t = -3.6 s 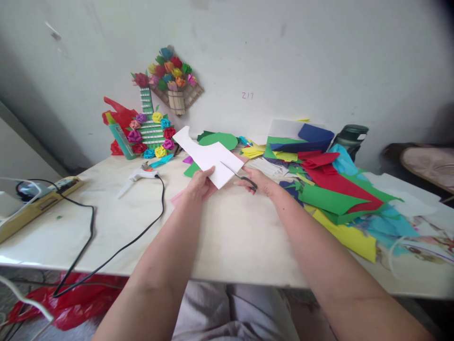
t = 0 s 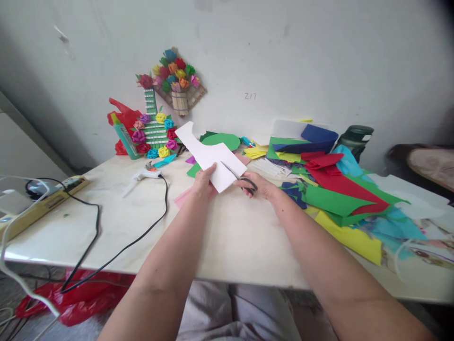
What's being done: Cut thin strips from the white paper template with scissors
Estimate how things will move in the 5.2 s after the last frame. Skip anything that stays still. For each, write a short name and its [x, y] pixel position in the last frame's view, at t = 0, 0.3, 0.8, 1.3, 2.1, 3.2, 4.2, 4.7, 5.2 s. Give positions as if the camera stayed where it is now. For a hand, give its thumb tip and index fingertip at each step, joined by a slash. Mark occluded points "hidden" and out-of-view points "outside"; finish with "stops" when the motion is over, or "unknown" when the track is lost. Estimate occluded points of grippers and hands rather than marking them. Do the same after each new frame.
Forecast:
large white paper template: [211, 157] [191, 157] [186, 157] [219, 158] [223, 159] [230, 155] [199, 154] [210, 159] [230, 164]
black-handled scissors: [241, 180] [245, 180] [247, 182] [249, 192] [249, 192] [249, 192] [249, 184] [262, 161] [255, 163]
left hand: [218, 164]/[215, 160] [202, 161]/[198, 157] [201, 162]/[195, 157] [225, 167]/[221, 162] [232, 168]/[228, 160] [239, 168]/[234, 163] [209, 161]/[204, 157] [210, 160]/[211, 160] [220, 163]/[228, 166]
right hand: [235, 184]/[237, 183] [238, 186]/[245, 188] [242, 191]/[251, 187] [245, 165]/[244, 168] [242, 173]/[244, 174] [246, 174]/[244, 169] [254, 192]/[249, 187] [255, 158]/[254, 160] [243, 167]/[248, 165]

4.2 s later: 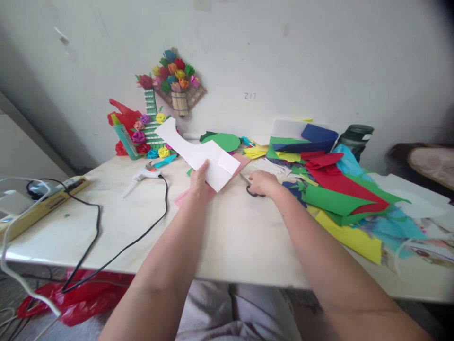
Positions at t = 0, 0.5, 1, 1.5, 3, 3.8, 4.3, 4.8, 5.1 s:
large white paper template: [199, 154] [210, 159] [230, 164] [264, 142] [250, 148] [228, 137] [237, 140] stops
black-handled scissors: [249, 184] [261, 161] [255, 163] [279, 161] [257, 166] [243, 183] [241, 179] stops
left hand: [209, 161]/[203, 157] [210, 160]/[211, 160] [220, 163]/[227, 166] [229, 159]/[222, 158] [226, 164]/[222, 163] [204, 159]/[202, 160] [214, 159]/[213, 160] unknown
right hand: [254, 192]/[249, 187] [255, 157]/[253, 160] [243, 167]/[248, 165] [263, 154]/[273, 156] [243, 164]/[251, 164] [239, 188]/[246, 192] [232, 185]/[243, 187] stops

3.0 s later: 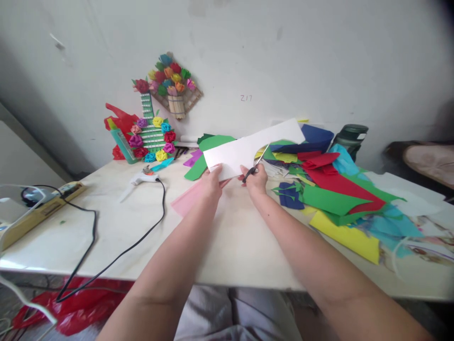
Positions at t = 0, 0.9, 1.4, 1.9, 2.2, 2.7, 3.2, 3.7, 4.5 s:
large white paper template: [247, 150] [225, 139] [234, 142] [234, 143] [235, 144] [241, 145] [240, 146] [240, 144] [248, 146]
black-handled scissors: [254, 168] [241, 185] [238, 181] [238, 181] [237, 180] [238, 180] [238, 182] [237, 180] [241, 180]
left hand: [224, 166]/[220, 165] [202, 162]/[199, 162] [211, 162]/[210, 163] unknown
right hand: [240, 166]/[249, 166] [237, 190]/[244, 194] [230, 187]/[241, 189] [230, 188]/[240, 187] [228, 188]/[239, 186] [227, 185]/[238, 188] [227, 187]/[238, 188] [226, 186]/[238, 187] [231, 186]/[241, 187]

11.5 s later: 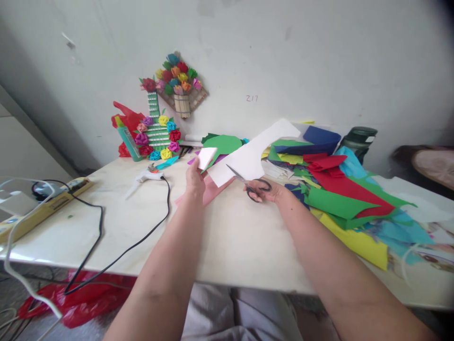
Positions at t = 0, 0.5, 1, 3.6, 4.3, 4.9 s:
large white paper template: [253, 153] [243, 141] [225, 137] [238, 143] [225, 150] [214, 149]
small white paper piece: [207, 157] [220, 164] [219, 160] [339, 192] stops
left hand: [198, 158]/[203, 157] [212, 162]/[213, 166] [213, 160]/[214, 162] [237, 171]/[231, 167] [234, 170]/[234, 168] [226, 166]/[224, 166]
right hand: [247, 184]/[246, 191] [247, 180]/[245, 190] [247, 186]/[253, 185] [289, 156]/[283, 162] [239, 177]/[241, 179] [252, 187]/[255, 184]

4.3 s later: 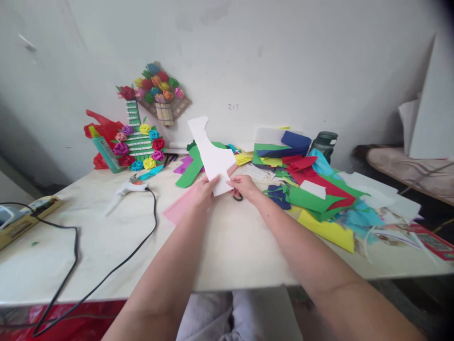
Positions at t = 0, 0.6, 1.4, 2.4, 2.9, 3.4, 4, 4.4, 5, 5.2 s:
large white paper template: [211, 157] [201, 157] [192, 157] [186, 158] stops
black-handled scissors: [236, 194] [235, 189] [233, 181] [226, 186] [226, 187] stops
left hand: [221, 176]/[221, 174] [213, 173]/[211, 173] [206, 170]/[204, 170] [202, 171]/[200, 170] stops
right hand: [226, 182]/[229, 184] [240, 191]/[242, 188] [230, 183]/[231, 180] [219, 184]/[224, 191] [219, 186]/[225, 192] [217, 188]/[223, 192] [215, 190]/[221, 193] [215, 192]/[221, 192] stops

